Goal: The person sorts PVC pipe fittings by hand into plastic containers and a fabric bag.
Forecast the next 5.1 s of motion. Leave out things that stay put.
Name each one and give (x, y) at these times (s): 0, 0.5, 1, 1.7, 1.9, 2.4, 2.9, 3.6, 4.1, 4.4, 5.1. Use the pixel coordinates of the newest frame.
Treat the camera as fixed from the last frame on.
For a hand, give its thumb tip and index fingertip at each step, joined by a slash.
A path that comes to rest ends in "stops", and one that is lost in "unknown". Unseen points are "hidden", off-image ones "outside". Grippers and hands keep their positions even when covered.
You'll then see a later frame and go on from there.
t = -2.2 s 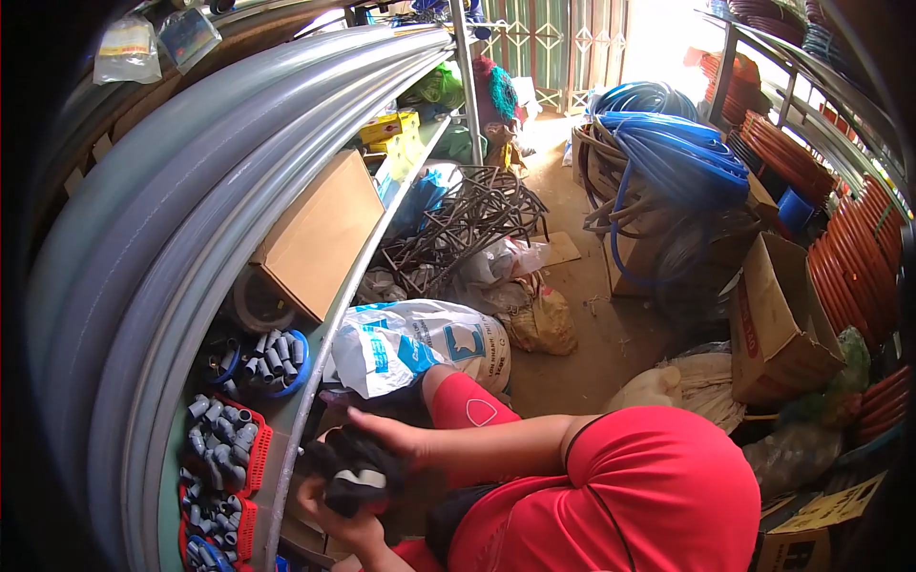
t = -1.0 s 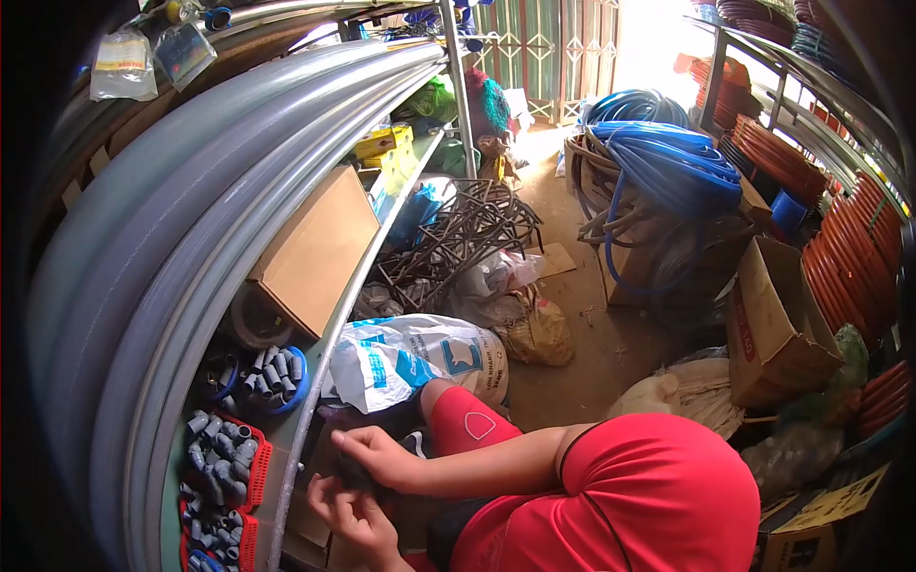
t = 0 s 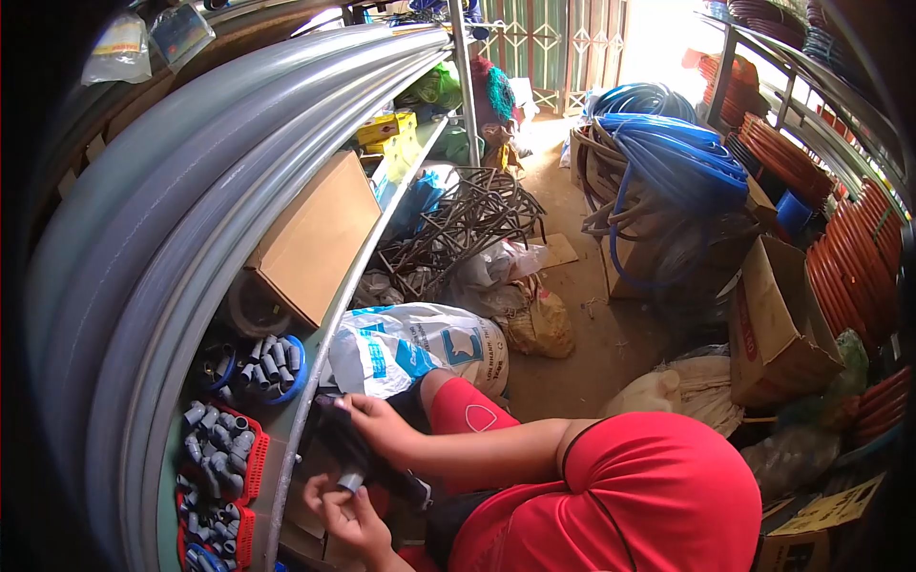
black cloth: (351, 443) (356, 481) (366, 474) (351, 461) (356, 446) (353, 490) (355, 485) (372, 497) (385, 505) (337, 445) (350, 467)
gray PVC pipe fitting: (349, 482) hidden hidden (343, 480) (328, 496) (326, 494) (324, 492) (338, 496) (350, 499) (299, 471) (298, 476)
left hand: (358, 490)/(347, 490) (352, 482)/(332, 472) (347, 476)/(335, 477) (351, 479)/(336, 470) (321, 503)/(312, 496) (335, 491)/(332, 468) (329, 492)/(316, 482) (304, 494)/(298, 472) (362, 506)/(339, 484) (292, 492)/(288, 455) (308, 480)/(311, 451)
right hand: (336, 401)/(335, 420) (337, 460)/(347, 463) (329, 446)/(323, 457) (331, 423)/(331, 438) (341, 412)/(322, 406) (349, 486)/(336, 467) (369, 489)/(349, 472) (364, 485)/(333, 463) (386, 464)/(321, 463) (361, 493)/(304, 438) (359, 488)/(311, 408)

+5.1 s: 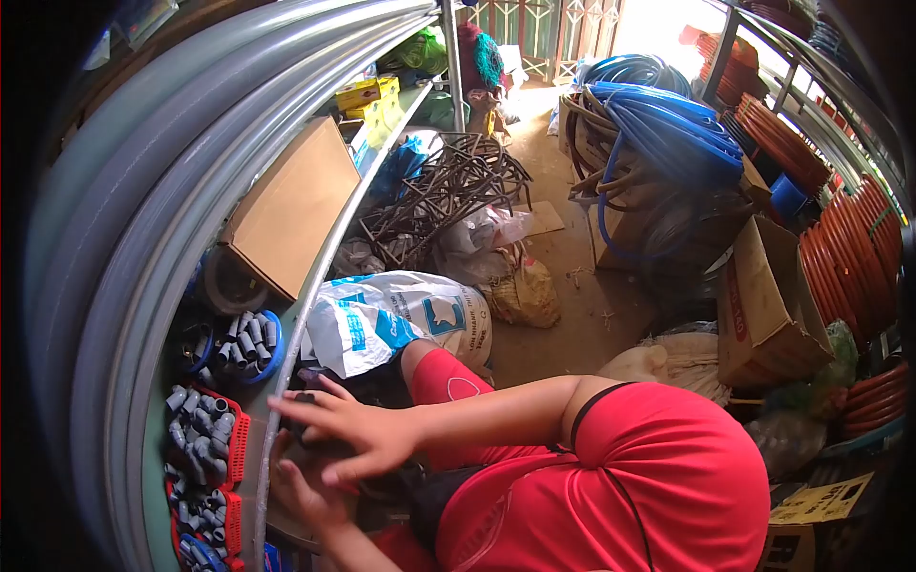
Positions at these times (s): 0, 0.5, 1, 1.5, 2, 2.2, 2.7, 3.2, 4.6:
black cloth: (322, 455) (329, 461) (319, 458) (372, 469) (330, 462) (352, 462) (354, 448) (364, 418) (346, 450)
gray PVC pipe fitting: (272, 463) (271, 466) (294, 477) (315, 485) (294, 477) (296, 469) (299, 461) (316, 470) hidden
left hand: (282, 468)/(286, 434) (260, 486)/(252, 445) (291, 486)/(282, 457) (332, 469)/(313, 484) (303, 480)/(303, 464) (307, 474)/(284, 452) (307, 465)/(291, 447) (320, 467)/(316, 464) (312, 473)/(305, 459)
right hand: (332, 477)/(279, 393) (322, 400)/(282, 396) (354, 512)/(267, 445) (339, 487)/(269, 409) (335, 493)/(266, 423) (307, 440)/(278, 405) (311, 449)/(278, 414) (366, 387)/(356, 384) (359, 475)/(331, 445)

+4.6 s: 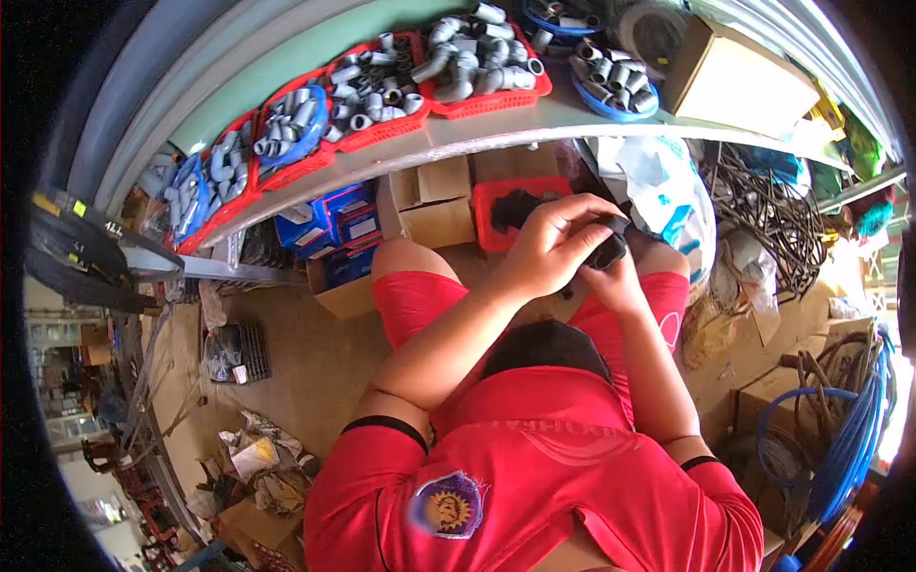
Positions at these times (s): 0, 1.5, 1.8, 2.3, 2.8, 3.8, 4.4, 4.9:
black cloth: (594, 240) (635, 214) (664, 240) (658, 264) (668, 259) (708, 265) (667, 254) (651, 294)
left hand: (605, 232)/(617, 217) (629, 242)/(620, 206) (632, 274)/(643, 254) (650, 283)/(676, 260) (646, 284)/(659, 257) (636, 292)/(643, 289) (641, 285)/(639, 269) (617, 302)/(627, 299)
right hand: (571, 265)/(587, 219) (667, 219)/(652, 191) (685, 236)/(683, 208) (695, 230)/(666, 215) (686, 255)/(695, 215) (679, 227)/(684, 211) (657, 269)/(663, 239) (662, 321)/(629, 268)

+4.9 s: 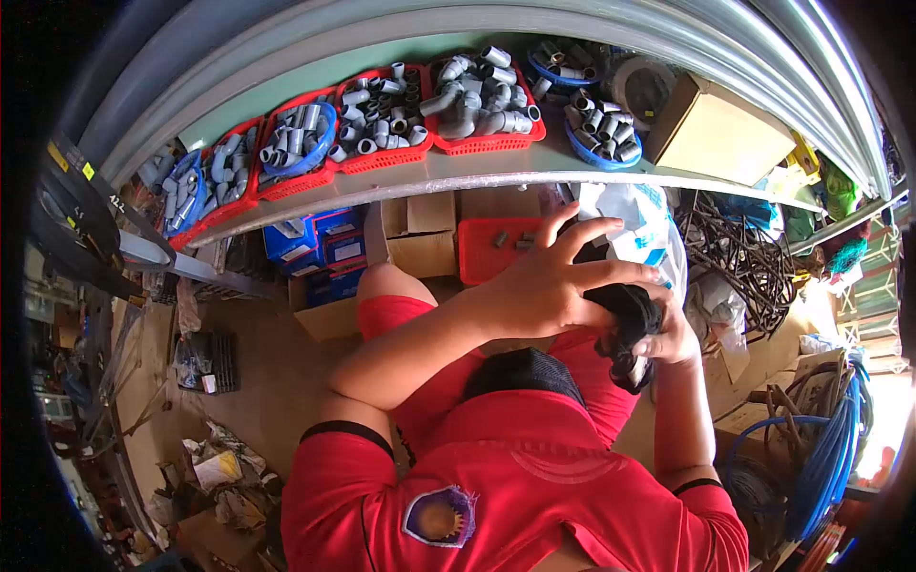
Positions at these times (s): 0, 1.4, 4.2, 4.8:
black cloth: (627, 322) (590, 297) (588, 272) (587, 269)
left hand: (597, 328)/(607, 326) (584, 288)/(585, 277) unknown
right hand: (638, 344)/(608, 300) (599, 325)/(610, 255) (620, 252)/(597, 253) (620, 245)/(590, 244)

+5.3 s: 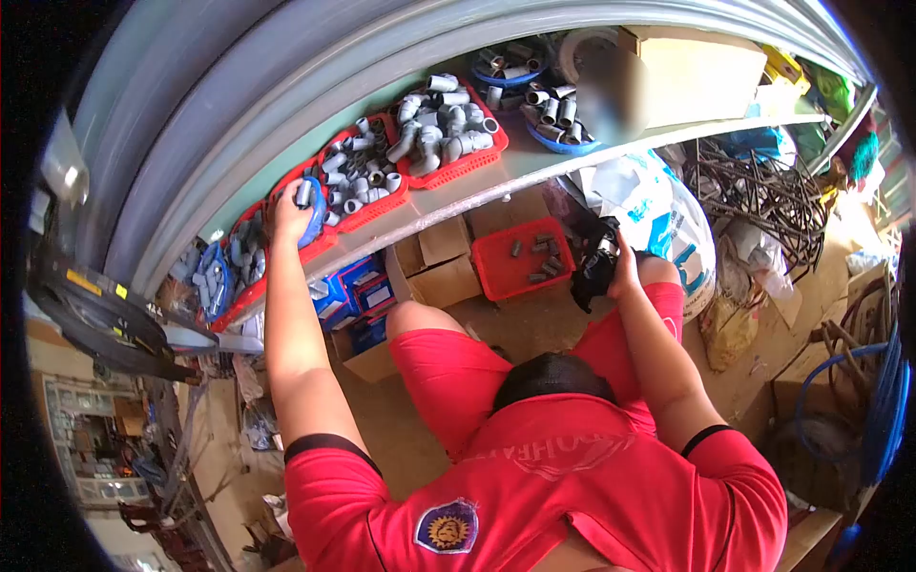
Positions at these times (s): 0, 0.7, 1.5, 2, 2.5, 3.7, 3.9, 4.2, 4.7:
black cloth: (595, 262) (595, 251) (550, 296) (535, 292) (557, 304) (568, 295) (599, 290) (651, 262) (618, 265)
gray PVC pipe fitting: (303, 193) (370, 199) hidden hidden hidden hidden hidden (578, 275) (575, 254)
left hand: (309, 204)/(301, 181) (398, 213)/(383, 193) (511, 288)/(512, 267) (533, 308)/(531, 298) (545, 315)/(550, 304) (565, 299)/(555, 288) (572, 308)/(571, 289) (571, 302)/(563, 288) (570, 282)/(566, 267)
right hand: (620, 228)/(592, 236) (642, 235)/(592, 218) (547, 299)/(551, 267) (547, 293)/(538, 238) (551, 304)/(560, 268) (577, 289)/(576, 239) (606, 266)/(598, 248) (630, 225)/(613, 221) (600, 241)/(583, 219)

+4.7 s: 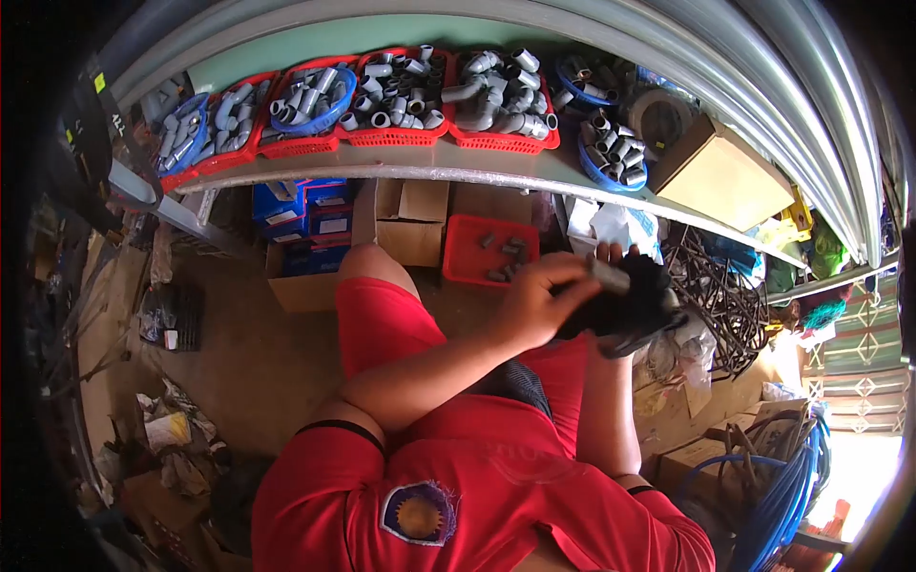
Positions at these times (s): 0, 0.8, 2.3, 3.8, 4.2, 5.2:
black cloth: (633, 303) (567, 293) (581, 276) (585, 296) (629, 290) (569, 292)
gray PVC pipe fitting: hidden hidden hidden (287, 111) (413, 114) hidden
left hand: (593, 299)/(595, 285) (564, 278)/(573, 255) (380, 118)/(375, 101) (297, 111)/(288, 103) (398, 121)/(399, 108) (562, 284)/(571, 255)
right hand: (627, 276)/(621, 250) (556, 264)/(554, 259) (564, 251)/(586, 224) (578, 274)/(579, 265) (597, 266)/(622, 255) (571, 285)/(620, 226)

